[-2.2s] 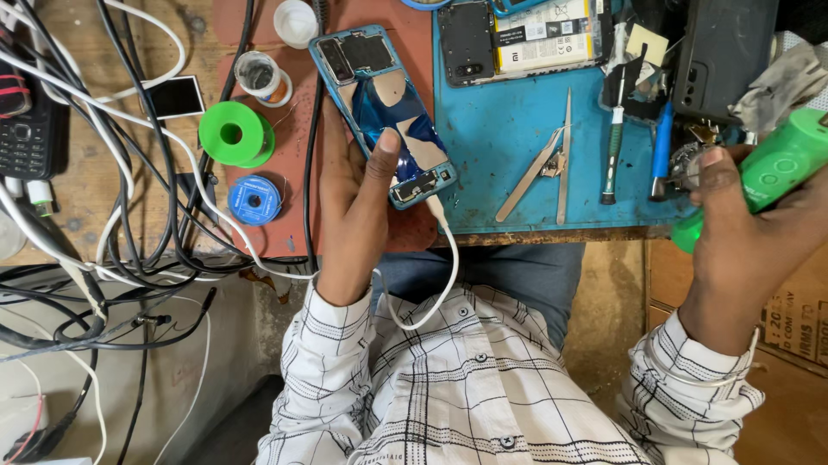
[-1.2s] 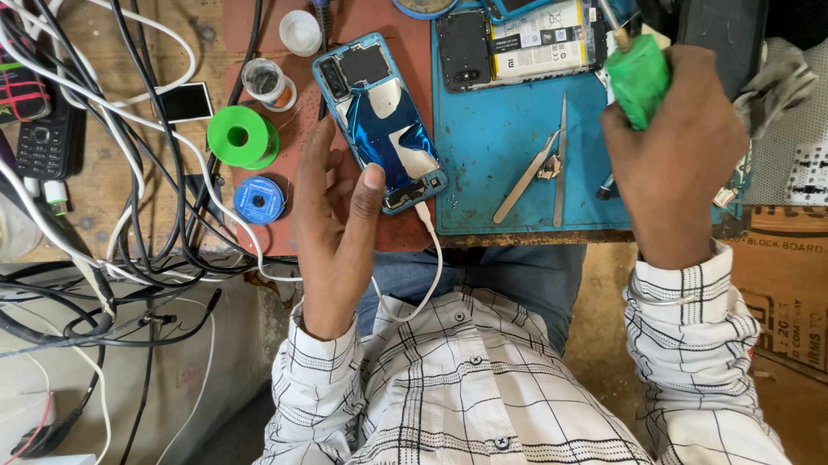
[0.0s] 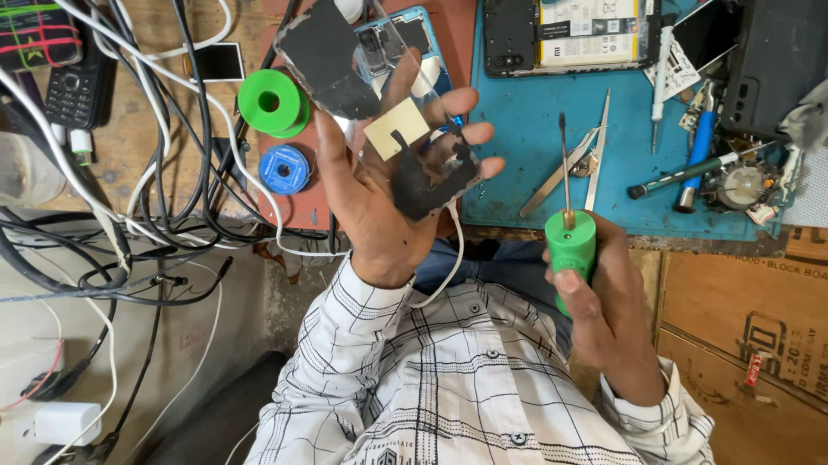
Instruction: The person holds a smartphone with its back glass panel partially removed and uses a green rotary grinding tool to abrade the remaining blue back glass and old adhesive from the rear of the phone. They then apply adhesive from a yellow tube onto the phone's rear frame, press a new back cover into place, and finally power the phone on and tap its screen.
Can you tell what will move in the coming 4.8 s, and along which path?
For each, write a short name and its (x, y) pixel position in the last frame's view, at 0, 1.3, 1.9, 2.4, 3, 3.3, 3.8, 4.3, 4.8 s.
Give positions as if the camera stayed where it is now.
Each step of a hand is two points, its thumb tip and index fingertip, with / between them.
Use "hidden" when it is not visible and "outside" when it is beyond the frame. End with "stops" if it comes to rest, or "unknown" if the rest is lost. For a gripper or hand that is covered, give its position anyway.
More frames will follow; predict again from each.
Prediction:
green rotary grinding tool: (571, 256) (599, 245) (558, 266) (562, 244) (591, 227) (593, 223) (594, 220) (590, 222) (610, 218)
transparent phone back cover with sticker: (378, 110) (446, 120) (464, 126) (489, 147) (500, 167) (506, 172) (492, 166) (486, 165) (456, 161)
left hand: (320, 122)/(415, 66) (373, 103)/(487, 98) (360, 108)/(486, 99) (384, 128)/(514, 127) (434, 161)/(516, 208) (443, 162)/(523, 207) (427, 162)/(506, 168) (424, 160)/(507, 190) (386, 154)/(470, 121)
right hand: (565, 267)/(567, 216) (578, 263)/(610, 207) (556, 287)/(557, 229) (550, 262)/(567, 207) (571, 245)/(605, 183) (567, 243)/(609, 181) (569, 232)/(610, 182) (570, 240)/(607, 184) (589, 232)/(633, 174)

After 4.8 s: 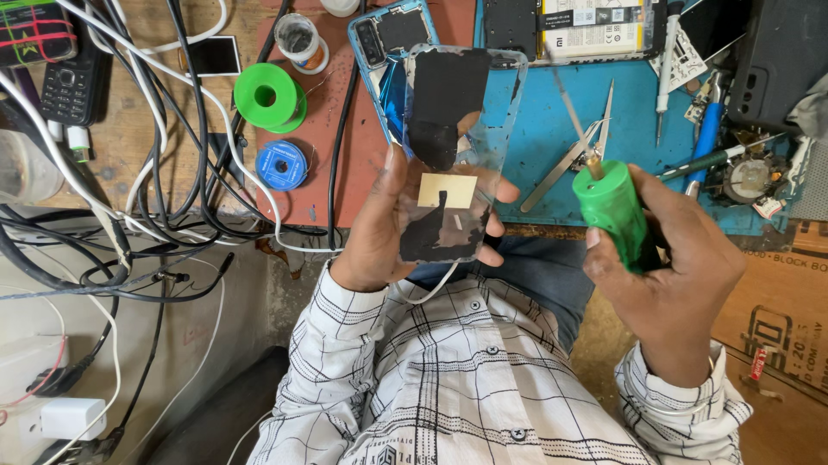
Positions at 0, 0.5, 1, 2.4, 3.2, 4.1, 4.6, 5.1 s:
blue smartphone with open back: (395, 78) (395, 78) (395, 78) (395, 78) (407, 88) (423, 109) (415, 106) (374, 130)
green rotary grinding tool: (613, 213) (607, 225) (744, 191) (805, 116) stops
transparent phone back cover with sticker: (457, 155) (438, 153) (408, 145) (411, 110) (409, 85) (425, 106) (419, 104) (447, 96)
white charging cable: (446, 275) (446, 275) (446, 275) (446, 275) (446, 275) (444, 300) (435, 301) (438, 290)
left hand: (385, 148)/(471, 115) (362, 138)/(455, 115) (335, 143)/(422, 96) (403, 139)/(383, 124) (372, 146)/(352, 110) (373, 124)/(433, 101) (379, 122)/(423, 94) (330, 150)/(370, 124)
right hand: (592, 227)/(637, 168) (586, 240)/(626, 184) (710, 201)/(754, 159) (415, 221)/(472, 118) (411, 169)/(456, 77) (421, 201)/(489, 116) (421, 206)/(496, 122) (448, 170)/(517, 96)

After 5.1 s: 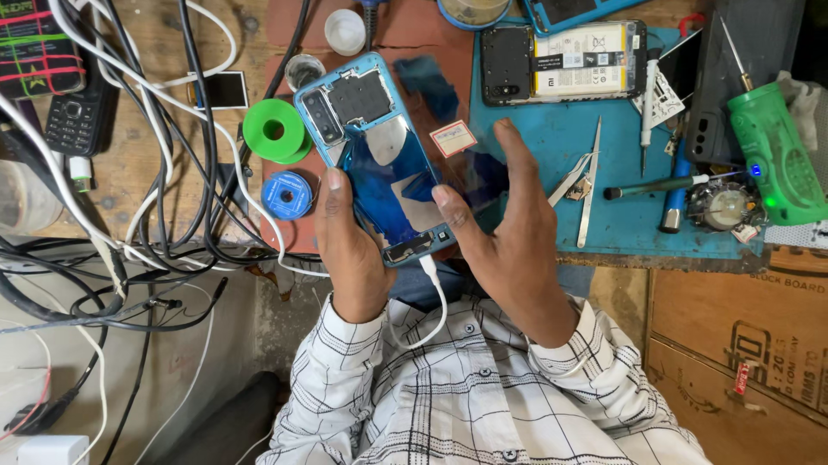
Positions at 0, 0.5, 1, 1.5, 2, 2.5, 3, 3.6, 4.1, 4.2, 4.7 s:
blue smartphone with open back: (375, 159) (376, 157) (390, 152) (408, 154) (414, 163) (411, 166) (414, 168) (422, 163) (411, 168) (408, 168) (396, 157)
yellow and black adhesive tube: hidden hidden hidden hidden hidden (529, 135) (494, 150) (453, 178) stops
white charging cable: (442, 316) (432, 315) (429, 311) (439, 310) (439, 314) (440, 316) (440, 318) (453, 316) (448, 325) (446, 328) (421, 348)
left hand: (328, 176)/(367, 151) (326, 164)/(364, 139) (343, 158)/(377, 131) (360, 173)/(390, 128) (395, 161)/(408, 130) (387, 166)/(404, 136) (407, 170)/(413, 138) (381, 173)/(407, 132) (357, 160)/(394, 147) (353, 161)/(393, 151) (334, 154)/(373, 123)
right hand: (444, 195)/(509, 127) (515, 214)/(555, 169) (558, 62)/(578, 39) outside outside (579, 138)/(577, 139) (499, 161)/(509, 140) (486, 173)/(490, 125) (412, 243)/(386, 186) (408, 257)/(380, 204) (425, 284)/(399, 247)

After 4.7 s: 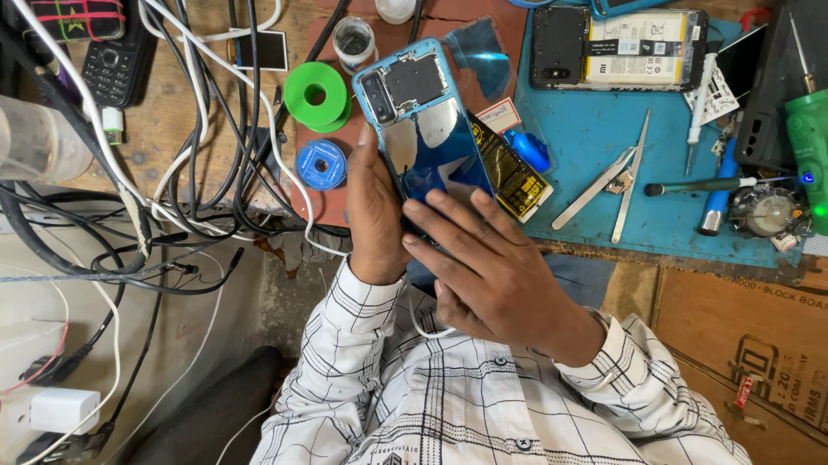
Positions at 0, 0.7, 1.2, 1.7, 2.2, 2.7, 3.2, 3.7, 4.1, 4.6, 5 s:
blue smartphone with open back: (424, 139) (422, 147) (332, 153) (375, 136) (402, 125) (378, 152) (389, 136) (384, 142) (403, 132) (412, 134) (420, 135)
white charging cable: (437, 335) (472, 307) (420, 316) (435, 306) (437, 297) (431, 324) (447, 302) (433, 308) (448, 297) (451, 294) (445, 302)
left hand: (362, 132)/(403, 103) (388, 133)/(404, 104) (307, 148)/(315, 112) (383, 202)/(379, 152) (400, 224)/(377, 144) (348, 158)/(364, 157) (367, 173)/(418, 120) (341, 172)/(410, 117) (337, 131)/(429, 109) (350, 134)/(440, 112) (360, 141)/(436, 121)
right hand: (443, 271)/(421, 231) (513, 167)/(513, 156) (445, 237)/(437, 215) (433, 204)/(423, 185) (445, 195)/(442, 177) (428, 229)/(433, 212) (466, 199)/(485, 175) (495, 251)/(509, 260) (527, 257)/(533, 237) (495, 169)/(505, 162) (421, 196)/(427, 168)

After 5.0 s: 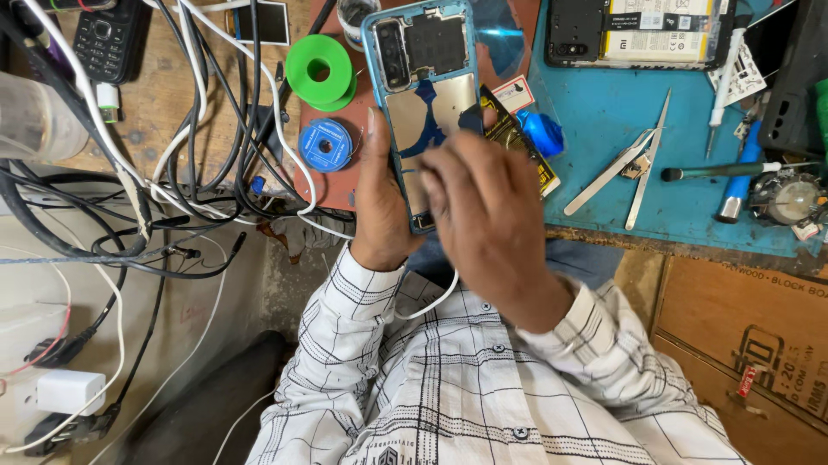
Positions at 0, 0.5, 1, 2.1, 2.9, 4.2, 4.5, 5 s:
blue smartphone with open back: (427, 116) (429, 116) (416, 116) (400, 113) (403, 115) (379, 119) (377, 119) (361, 118)
green rotary grinding tool: (823, 116) (823, 116) (823, 116) outside (771, 227) (594, 243) stops
white charging cable: (450, 289) (443, 295) (448, 299) (464, 281) (465, 278) (467, 276) stops
left hand: (366, 122)/(444, 102) (365, 120)/(449, 102) (380, 117)/(453, 99) (330, 114)/(430, 84) (300, 121)/(427, 84) (268, 149)/(405, 88) (267, 149)/(402, 95) (257, 164)/(388, 94)
right hand: (428, 180)/(435, 151) (419, 216)/(415, 181) (458, 246)/(473, 244) (822, 153)/(808, 147) (734, 203)/(765, 161) (580, 264)/(598, 218) stops

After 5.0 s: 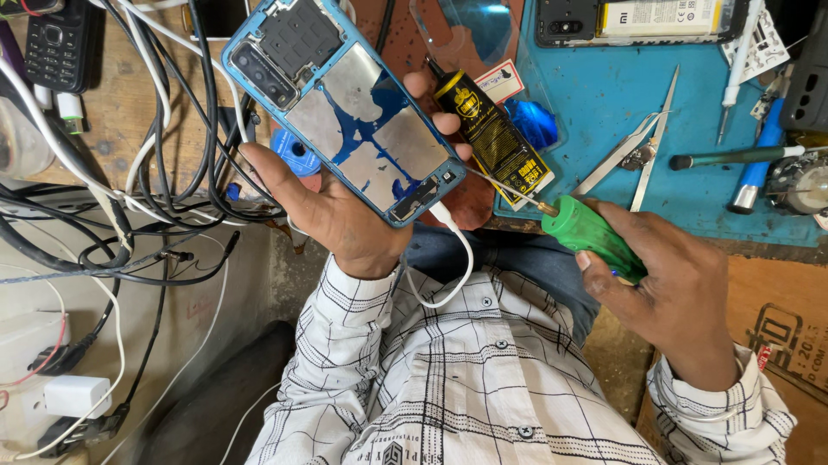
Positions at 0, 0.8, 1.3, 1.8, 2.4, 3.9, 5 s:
blue smartphone with open back: (345, 110) (359, 115) (362, 114) (367, 115) (378, 112) (399, 113) (411, 115)
white charging cable: (468, 269) (464, 273) (469, 274) (470, 274) (468, 276) (463, 281) (459, 284)
left hand: (241, 164)/(373, 83) (248, 150)/(385, 90) (257, 148)/(394, 96) (263, 148)/(395, 87) (269, 138)/(409, 92) (323, 125)/(442, 92) (339, 123)/(451, 101)

